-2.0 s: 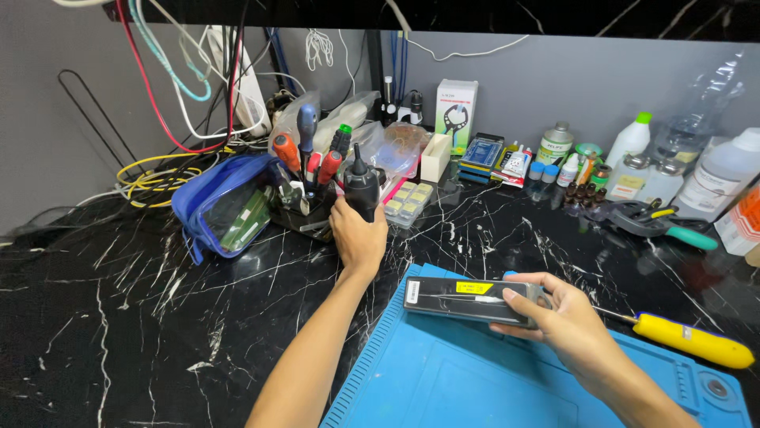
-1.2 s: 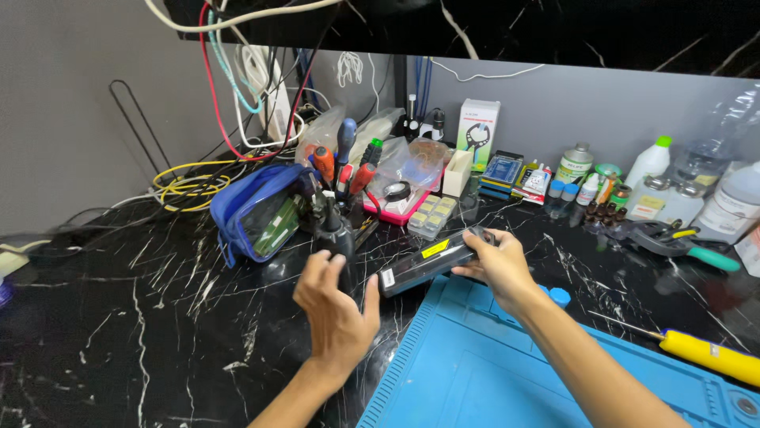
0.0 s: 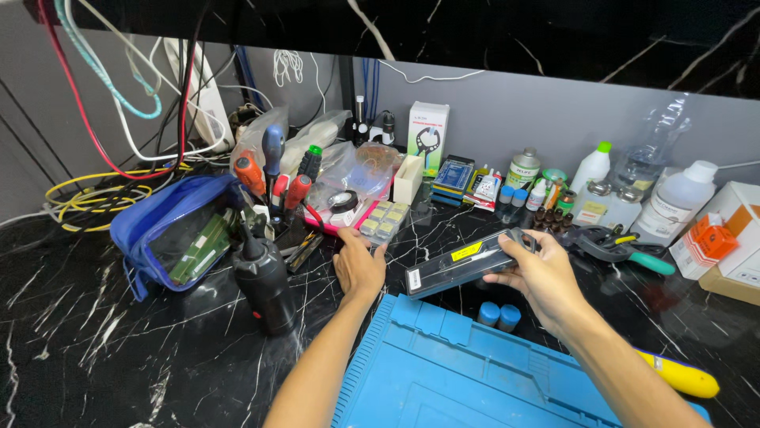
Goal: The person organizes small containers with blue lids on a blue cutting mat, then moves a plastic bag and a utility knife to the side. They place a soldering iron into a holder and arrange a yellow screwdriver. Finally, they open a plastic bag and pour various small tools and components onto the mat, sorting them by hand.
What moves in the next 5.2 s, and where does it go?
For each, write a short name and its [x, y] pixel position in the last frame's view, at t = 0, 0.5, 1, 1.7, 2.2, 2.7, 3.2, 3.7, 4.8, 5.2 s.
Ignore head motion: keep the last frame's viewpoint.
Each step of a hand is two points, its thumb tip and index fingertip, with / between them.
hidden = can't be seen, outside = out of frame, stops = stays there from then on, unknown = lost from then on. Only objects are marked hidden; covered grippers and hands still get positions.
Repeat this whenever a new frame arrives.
black handheld tool with nozzle and red button: [262, 282] [262, 282] [262, 282] [262, 282] [262, 282] [262, 282] [262, 282] [262, 282] [578, 276] outside
flat clear case with yellow label: [461, 263] [470, 261] [418, 244] [418, 231] [416, 229] [414, 236] [418, 243] [414, 222] [422, 228] [422, 228]
left hand: [383, 248]/[359, 236] [381, 249]/[365, 245] [407, 290]/[385, 260] [396, 257]/[396, 252] [394, 253]/[396, 246] [394, 252]/[399, 240] [393, 254]/[399, 245] [336, 273]/[334, 269] [554, 330]/[533, 273] outside
right hand: [497, 235]/[513, 235] [499, 238]/[519, 233] [441, 221]/[461, 217] [413, 240]/[424, 220] [413, 230]/[428, 214] [415, 206]/[404, 176] [416, 213]/[405, 183] [394, 255]/[388, 223] [545, 301]/[570, 264] outside

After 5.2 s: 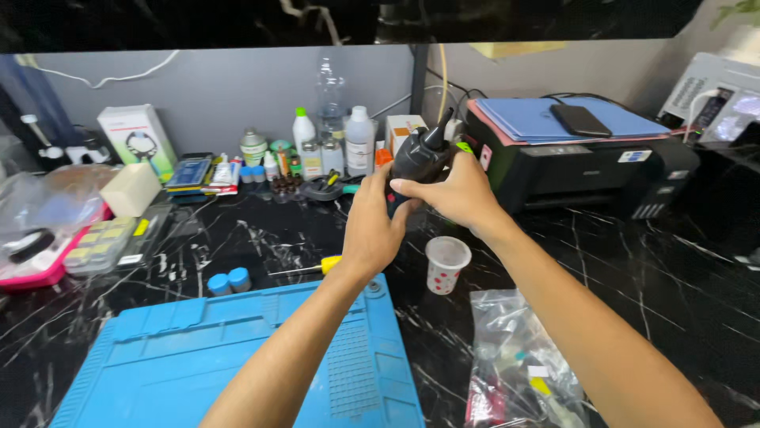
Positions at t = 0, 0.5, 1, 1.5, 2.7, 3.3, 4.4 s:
black handheld tool with nozzle and red button: [419, 160] [449, 175] [431, 163] [430, 175] stops
white cup with red dots: [445, 265] [445, 265] [445, 265] [445, 265] [401, 191] stops
yellow and blue screwdriver: [331, 264] [331, 264] [331, 264] [331, 264] [331, 264] [331, 264] [355, 258]
left hand: [418, 201]/[394, 165] [418, 233]/[408, 217] [409, 235]/[406, 226] [403, 251]/[415, 223] [408, 213]/[388, 201] [395, 246]/[379, 222] [331, 269]/[331, 228]
right hand: [394, 190]/[413, 163] [438, 187]/[465, 159] [418, 175]/[443, 148] [460, 212]/[461, 198] [421, 251]/[424, 235] [417, 247]/[423, 236] [361, 272]/[350, 241]

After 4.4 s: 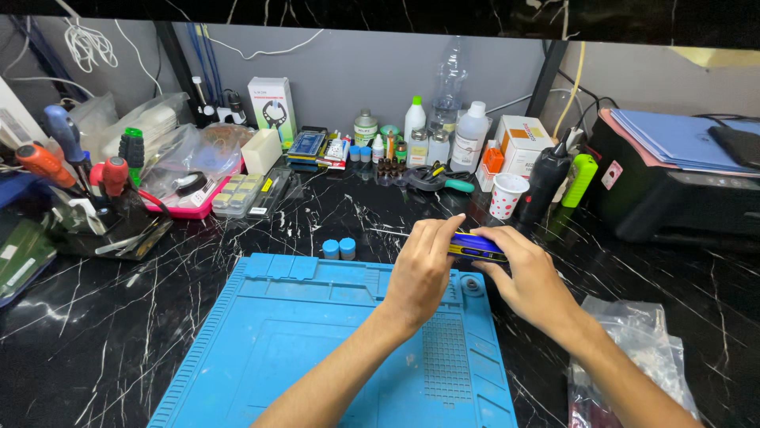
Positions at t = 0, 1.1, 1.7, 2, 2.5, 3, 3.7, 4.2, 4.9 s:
yellow and blue screwdriver: [473, 247] [451, 206] [449, 194] [461, 204] stops
large clear zip bag: [635, 363] [635, 363] [635, 363] [635, 363] [645, 416] [651, 405] [230, 340] [156, 373] [172, 358]
small clear zip bag: hidden hidden hidden hidden hidden hidden hidden [230, 343] [335, 268]
left hand: [448, 253]/[462, 213] [428, 274]/[427, 254] [428, 277]/[428, 253] [428, 279]/[431, 256] [637, 367]/[624, 308] [633, 343]/[621, 352] [197, 257]/[211, 256] [178, 316]/[198, 318] [250, 328]/[219, 273]
right hand: [477, 262]/[471, 230] [463, 215]/[463, 200] [474, 208]/[468, 181] [472, 226]/[479, 201] [651, 379]/[684, 346] [669, 363]/[672, 309] [220, 296]/[229, 291] [218, 349]/[215, 327] [369, 246]/[365, 230]

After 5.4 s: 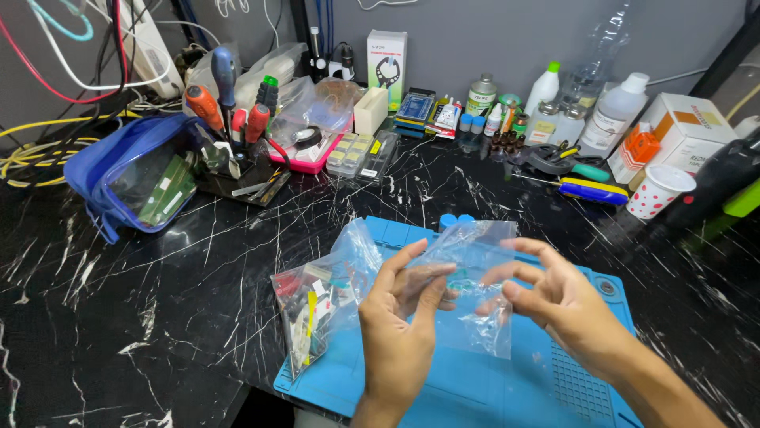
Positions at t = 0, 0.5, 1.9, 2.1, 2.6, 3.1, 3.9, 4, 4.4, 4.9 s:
large clear zip bag: [321, 303] [321, 303] [321, 303] [328, 306] [382, 311] [430, 336] [427, 342] [428, 335] [433, 314] [428, 290]
small clear zip bag: [469, 285] [406, 307] [239, 260] stops
left hand: [443, 277]/[428, 243] [401, 340]/[408, 304] [277, 277]/[279, 301] [278, 287]/[282, 297] [332, 250]/[336, 271] [387, 276]/[386, 292] [378, 297]/[380, 308] [379, 277]/[389, 284] [393, 246]/[399, 255] [411, 223]/[416, 228]
right hand: [508, 288]/[499, 247] [452, 293]/[424, 291] [322, 295]/[332, 269] [324, 305]/[334, 273] [392, 320]/[402, 283] [461, 351]/[456, 328] [393, 279]/[388, 290] [400, 267]/[398, 274] [447, 241]/[447, 237] [464, 222]/[464, 223]

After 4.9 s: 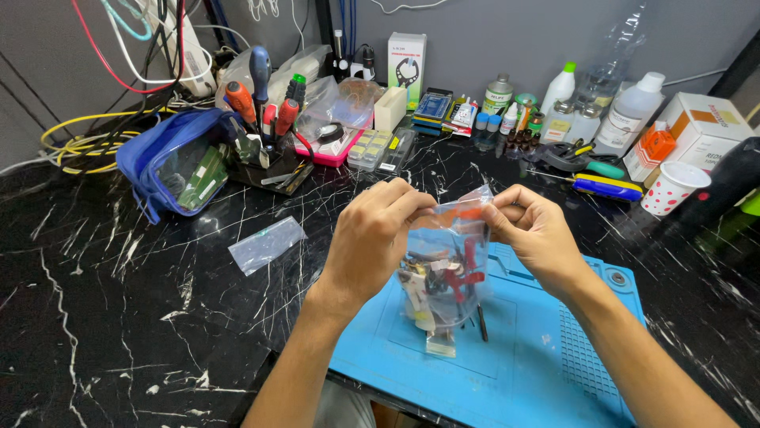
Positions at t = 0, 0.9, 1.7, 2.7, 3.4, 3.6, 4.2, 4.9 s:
large clear zip bag: [445, 264] [431, 253] [402, 208] [248, 268] [257, 277] stops
bunch of small tools and components: [442, 291] [429, 294] [425, 299] [425, 299] [444, 294] [450, 289] [469, 270] [469, 270]
curled black ribbon cable: hidden hidden hidden hidden hidden [449, 252] [474, 236] [475, 251]
left hand: [432, 203]/[435, 208] [423, 189]/[433, 195] [419, 224]/[312, 147] [244, 288]/[165, 265] [449, 295]/[442, 263] [441, 270]/[442, 242] [391, 258]/[407, 258] [442, 252]/[437, 257]
right hand: [480, 207]/[480, 209] [462, 191]/[463, 175] [473, 160]/[476, 153] [393, 252]/[387, 226] [455, 269]/[443, 266] [465, 243]/[457, 246] [496, 221]/[486, 221] [469, 256]/[480, 256]

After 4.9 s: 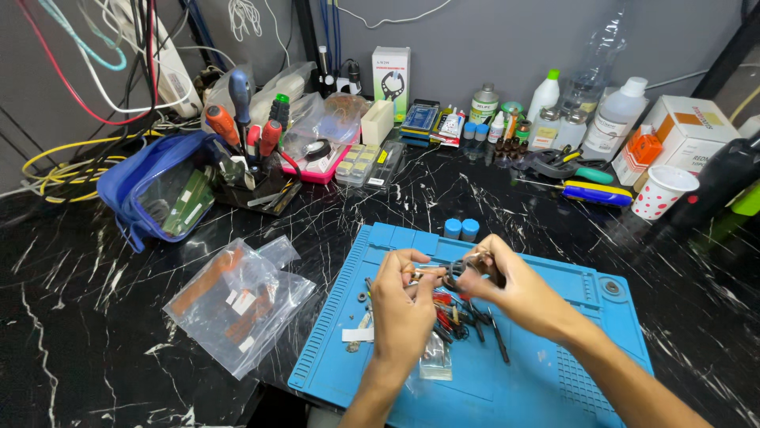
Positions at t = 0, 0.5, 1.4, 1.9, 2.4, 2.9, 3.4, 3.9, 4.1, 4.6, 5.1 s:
curled black ribbon cable: [461, 269] [492, 265] [498, 266] [499, 265] [498, 274] [491, 274] [496, 269] [510, 287] [518, 257] [518, 260] [524, 249]
left hand: [428, 271]/[423, 277] [448, 297]/[434, 314] [452, 274]/[466, 277] [481, 294]/[473, 273] [495, 305]/[486, 281] [471, 301]/[472, 294] [471, 312]/[474, 316] [438, 289]/[436, 292] [430, 332]/[460, 327] [461, 301]/[475, 315] [437, 305]/[430, 309]
right hand: [455, 275]/[467, 273] [478, 279]/[521, 271] [488, 262]/[513, 265] [486, 268]/[514, 266] [482, 298]/[522, 278] [479, 298]/[500, 283] [482, 259]/[522, 266] [494, 288]/[518, 281] [498, 260]/[525, 257] [499, 269]/[526, 259] [509, 248]/[536, 250]

